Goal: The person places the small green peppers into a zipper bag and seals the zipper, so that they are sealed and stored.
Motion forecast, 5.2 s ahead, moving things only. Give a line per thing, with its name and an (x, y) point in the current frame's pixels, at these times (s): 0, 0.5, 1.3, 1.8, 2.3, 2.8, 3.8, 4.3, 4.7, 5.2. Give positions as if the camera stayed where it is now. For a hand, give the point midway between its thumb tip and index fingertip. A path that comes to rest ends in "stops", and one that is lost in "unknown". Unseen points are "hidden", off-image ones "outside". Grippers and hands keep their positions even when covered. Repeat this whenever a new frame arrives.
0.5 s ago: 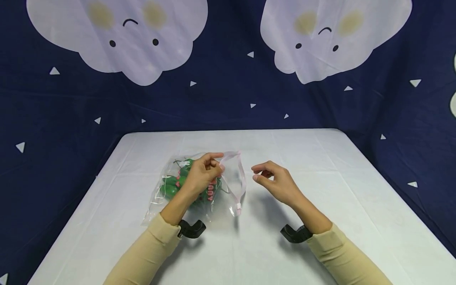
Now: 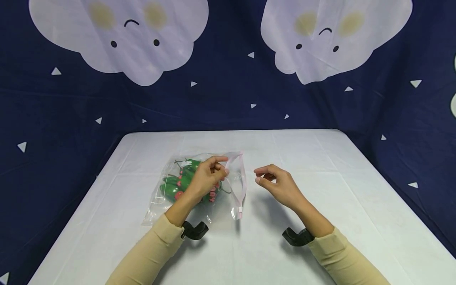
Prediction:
left hand: (228, 166) (220, 170) (225, 195) (232, 213) (239, 229) (242, 232) (239, 223) stops
right hand: (256, 176) (256, 181) (256, 187) (254, 191) (251, 200) (246, 208) (242, 213) (239, 215) stops

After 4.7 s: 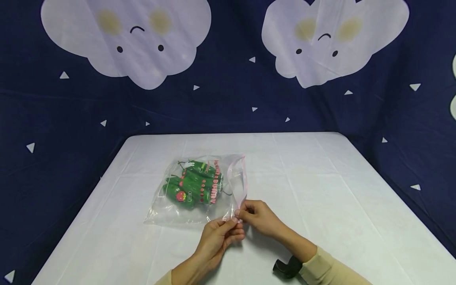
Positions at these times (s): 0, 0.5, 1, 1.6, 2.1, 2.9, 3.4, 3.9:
clear zipper bag of small green peppers: (199, 189) (197, 189) (197, 190) (197, 190) (197, 190) (195, 188) (192, 187) (189, 187)
right hand: (239, 217) (240, 216) (240, 210) (239, 202) (240, 197) (241, 187) (238, 179) (235, 170)

